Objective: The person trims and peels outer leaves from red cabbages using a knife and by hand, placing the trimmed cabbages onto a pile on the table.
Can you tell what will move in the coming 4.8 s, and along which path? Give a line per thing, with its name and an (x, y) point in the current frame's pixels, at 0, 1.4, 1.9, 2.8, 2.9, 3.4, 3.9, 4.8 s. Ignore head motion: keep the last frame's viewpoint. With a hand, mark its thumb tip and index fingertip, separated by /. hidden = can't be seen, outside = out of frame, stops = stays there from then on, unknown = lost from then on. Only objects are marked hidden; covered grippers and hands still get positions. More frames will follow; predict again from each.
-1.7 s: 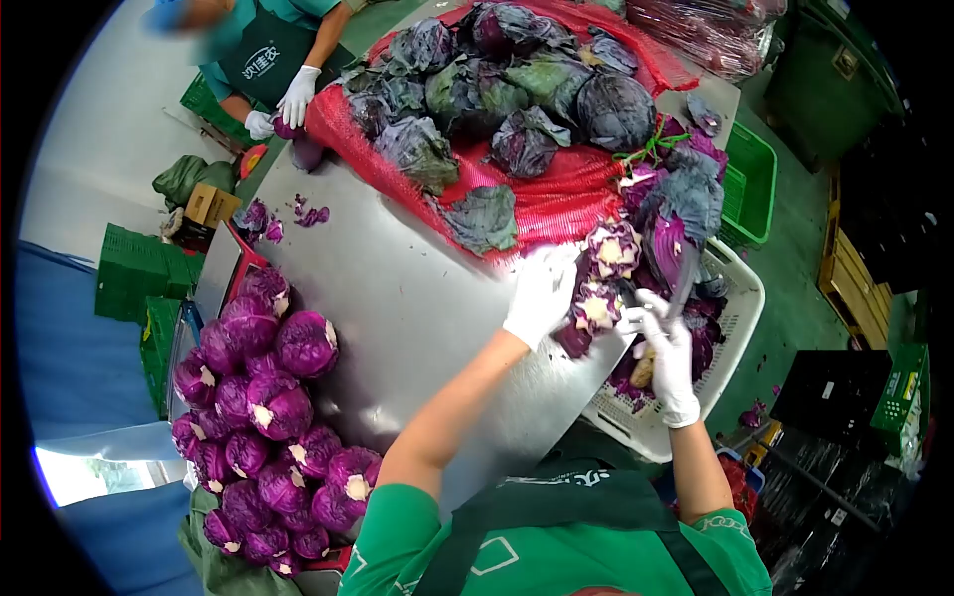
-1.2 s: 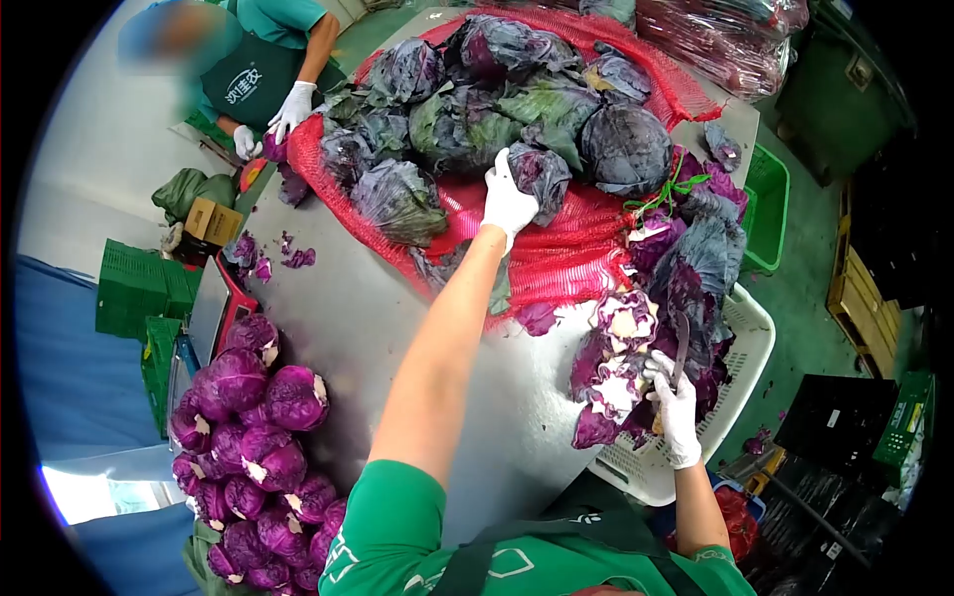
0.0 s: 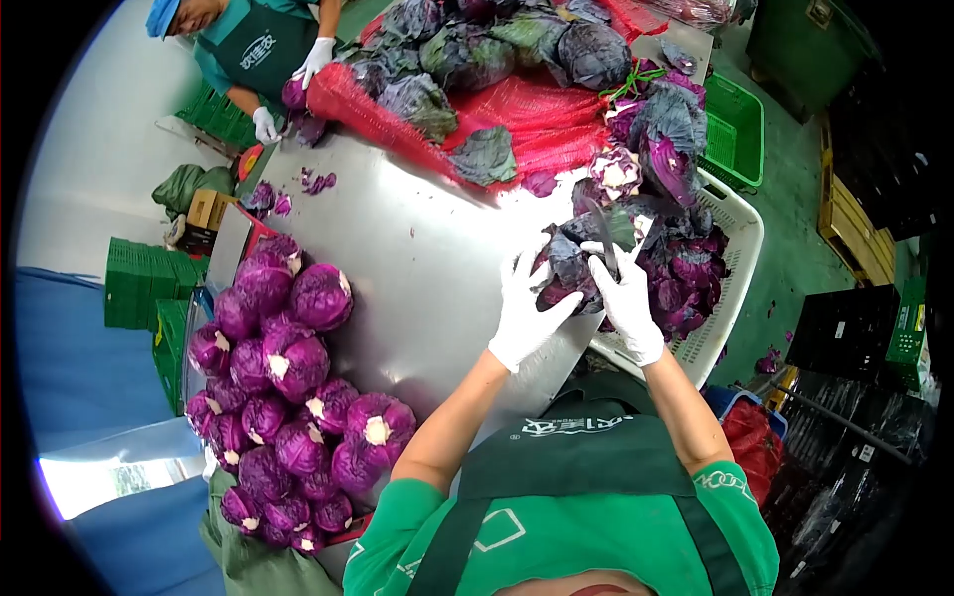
wooden-handled knife: (608, 253) (632, 266) (539, 304) (539, 289) (537, 292) (668, 268) (676, 272) (581, 258)
small red cabbage: (578, 268) (512, 302) (510, 298) (518, 304) (513, 318) (484, 337) (516, 320) (517, 324)
left hand: (579, 303)/(541, 240) (516, 306)/(480, 274) (507, 295)/(487, 272) (520, 303)/(499, 275) (513, 326)/(489, 288) (510, 358)/(454, 316) (541, 345)/(484, 294) (539, 351)/(486, 306)
right hand: (588, 261)/(586, 249) (606, 234)/(622, 198) (553, 331)/(556, 318) (551, 311)/(550, 302) (543, 313)/(548, 292) (647, 278)/(647, 281) (674, 270)/(656, 269) (576, 271)/(579, 262)

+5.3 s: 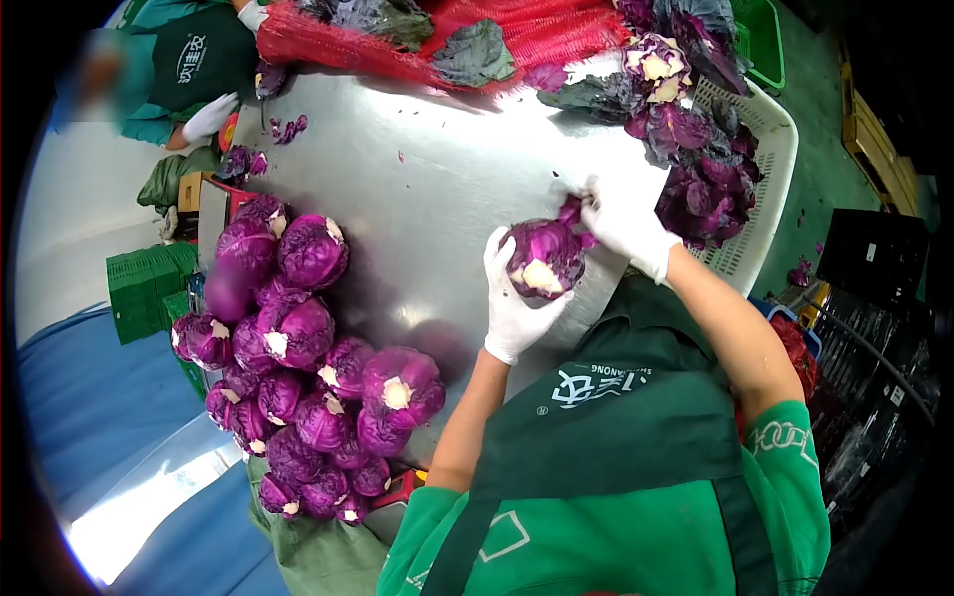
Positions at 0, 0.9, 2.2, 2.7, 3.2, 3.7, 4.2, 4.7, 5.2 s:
wooden-handled knife: (589, 197) (543, 221) (596, 188) (542, 231) (536, 225) (531, 263) (575, 206) (580, 188) (558, 231)
small red cabbage: (544, 259) (541, 255) (525, 258) (535, 264) (539, 267) (520, 269) (517, 272) (520, 276) (526, 280)
left hand: (566, 291)/(511, 236) (574, 278)/(510, 222) (567, 279)/(487, 242) (565, 293)/(521, 219) (571, 308)/(508, 232) (554, 288)/(484, 247) (551, 287)/(481, 259) (548, 303)/(485, 251) (561, 302)/(485, 259)
right hand: (584, 206)/(584, 197) (567, 234)/(566, 197) (575, 198)/(584, 180) (555, 268)/(557, 223) (537, 261)/(544, 228) (554, 277)/(548, 235) (560, 223)/(564, 186) (572, 217)/(571, 179) (562, 240)/(568, 237)

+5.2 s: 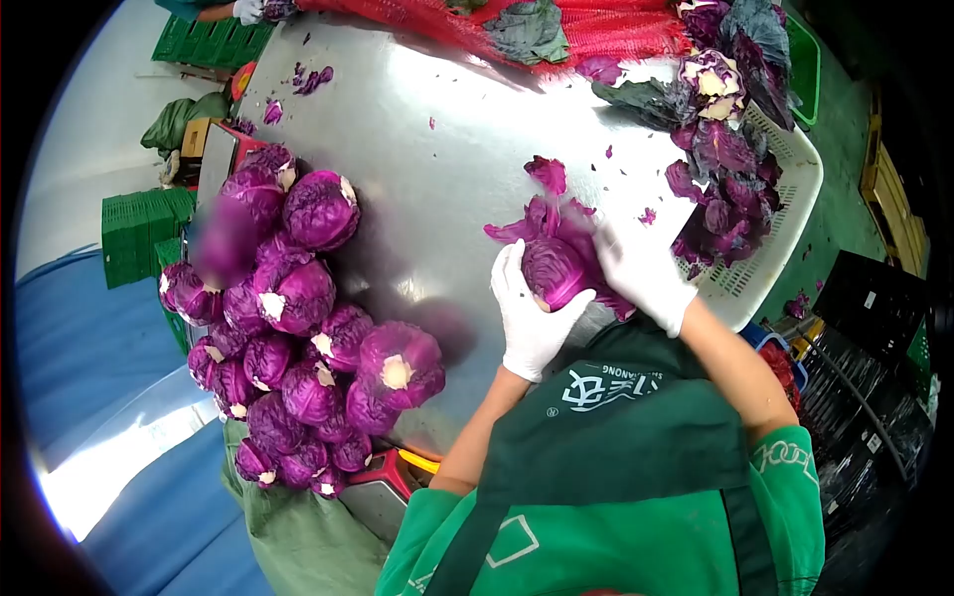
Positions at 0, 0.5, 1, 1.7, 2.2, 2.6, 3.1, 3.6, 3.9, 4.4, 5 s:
wooden-handled knife: (593, 228) (558, 248) (665, 169) (590, 237) (626, 233) (634, 200) (654, 155) (614, 240) (595, 234) (570, 245) (596, 228)
small red cabbage: (553, 273) (538, 285) (533, 268) (561, 259) (566, 263) (547, 266) (538, 290) (547, 265) (499, 281) (279, 386) (259, 365)
left hand: (585, 301)/(515, 244) (565, 308)/(497, 260) (541, 303)/(500, 224) (591, 284)/(530, 229) (591, 293)/(532, 236) (517, 287)/(530, 243) (479, 289)/(531, 254) (553, 313)/(507, 225) (461, 320)/(478, 245) (310, 389)/(240, 390) (258, 379)/(219, 380)
right hand: (597, 238)/(602, 235) (553, 310)/(553, 247) (654, 183)/(657, 160) (593, 267)/(599, 241) (639, 249)/(634, 236) (631, 233)/(640, 195) (657, 186)/(665, 173) (578, 301)/(579, 228) (563, 288)/(551, 236) (559, 265)/(545, 248) (570, 253)/(557, 234)

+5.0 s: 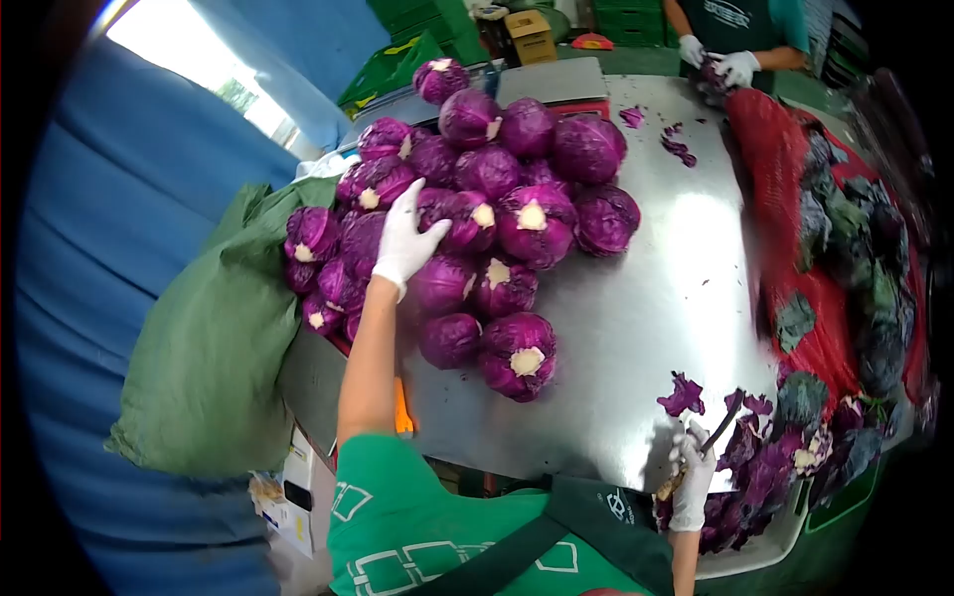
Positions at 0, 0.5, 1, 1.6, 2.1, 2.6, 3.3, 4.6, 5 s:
wooden-handled knife: (707, 444) (757, 409) (767, 544) (855, 412) (771, 441) (774, 482) (766, 439) (715, 411) (716, 417)
small red cabbage: (462, 222) (611, 213) stops
large red cabbage: (882, 358) (882, 358) (884, 360) (818, 341) (763, 373) (672, 386) (710, 417) (682, 373) (694, 397)
left hand: (447, 225)/(420, 178) (639, 240)/(653, 183) (896, 391)/(906, 374) (844, 342)/(832, 306) (781, 390)/(794, 331) (670, 410)/(688, 351) (714, 455)/(752, 397) (714, 362)/(715, 331) (719, 410)/(735, 357)
right hand: (683, 439)/(687, 422) (739, 399)/(767, 383) (764, 528)/(779, 527) (851, 405)/(856, 394) (767, 428)/(768, 415) (761, 469)/(768, 460) (765, 431)/(768, 436) (710, 426)/(715, 421) (703, 439)/(711, 428)

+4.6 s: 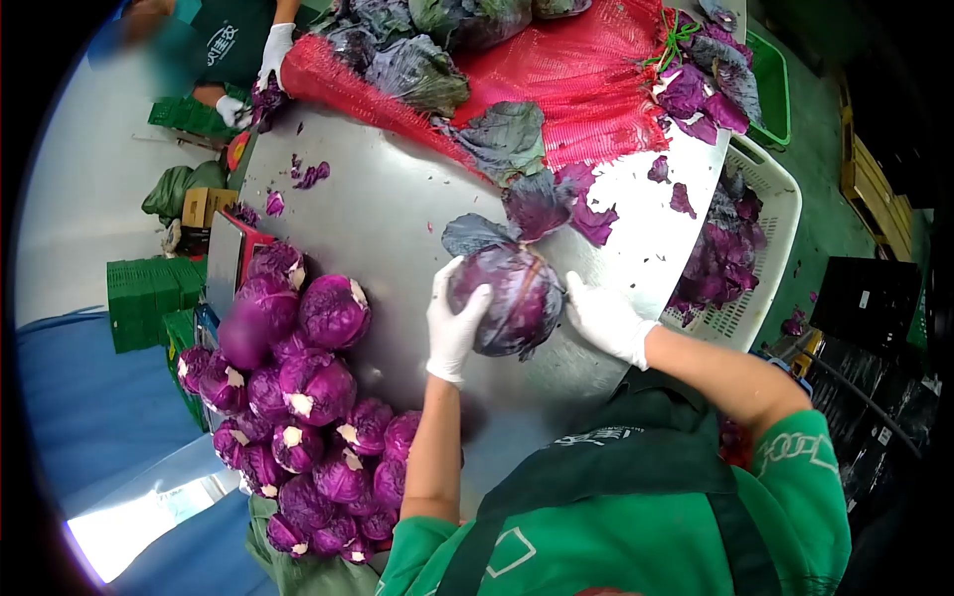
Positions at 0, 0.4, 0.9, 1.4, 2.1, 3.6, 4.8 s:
wooden-handled knife: (560, 288) (577, 273) (669, 252) (773, 217) (632, 296) (602, 297) (586, 321)
large red cabbage: (507, 298) (536, 307) (625, 282) (619, 308) (618, 316) (585, 321) (570, 344)
left hand: (489, 290)/(463, 263) (545, 309)/(492, 267) (632, 277)/(592, 212) (620, 325)/(587, 277) (609, 320)/(588, 272) (591, 325)/(542, 291) (571, 344)/(527, 311)
right hand: (572, 303)/(574, 290) (592, 302)/(589, 281) (680, 287)/(674, 235) (752, 218)/(746, 223) (649, 324)/(658, 277) (623, 315)/(622, 285) (609, 343)/(604, 303)

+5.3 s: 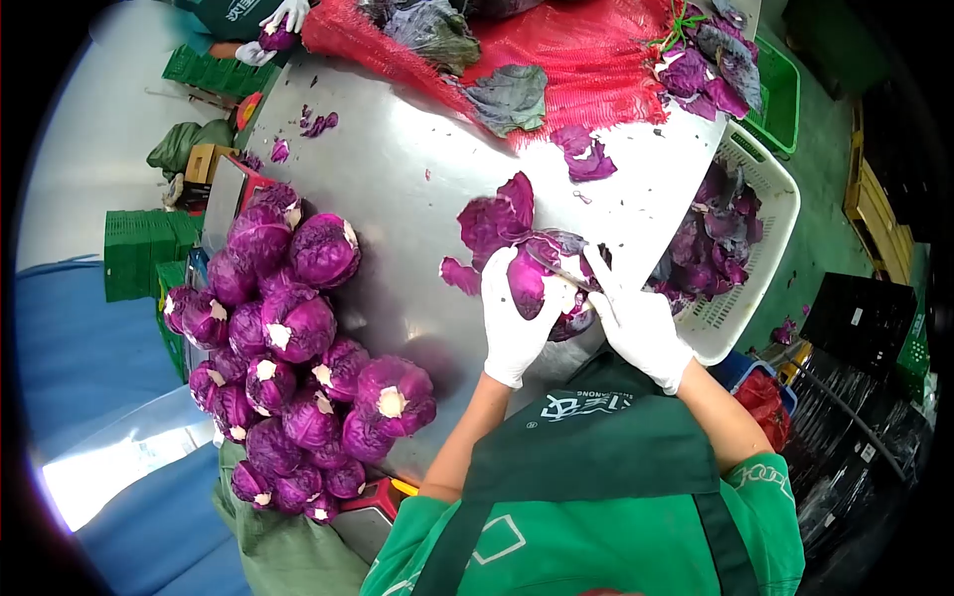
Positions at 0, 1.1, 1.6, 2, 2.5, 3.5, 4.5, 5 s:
wooden-handled knife: (574, 279) (559, 288) (613, 215) (524, 238) (565, 260) (617, 208) (578, 225) (528, 260)
large red cabbage: (552, 285) (546, 298) (564, 307) (546, 302) (533, 305) (510, 309) (532, 301) (510, 317)
left hand: (559, 293)/(510, 252) (546, 302)/(523, 262) (582, 321)/(552, 283) (543, 305)/(527, 266) (550, 345)/(510, 273) (528, 347)/(462, 294) (559, 323)/(489, 278) (513, 315)/(463, 285)
right hand: (593, 299)/(589, 252) (583, 312)/(586, 264) (624, 227)/(621, 209) (557, 265)/(552, 225) (543, 297)/(558, 248) (622, 238)/(629, 217) (572, 235)/(585, 212) (534, 292)/(533, 252)

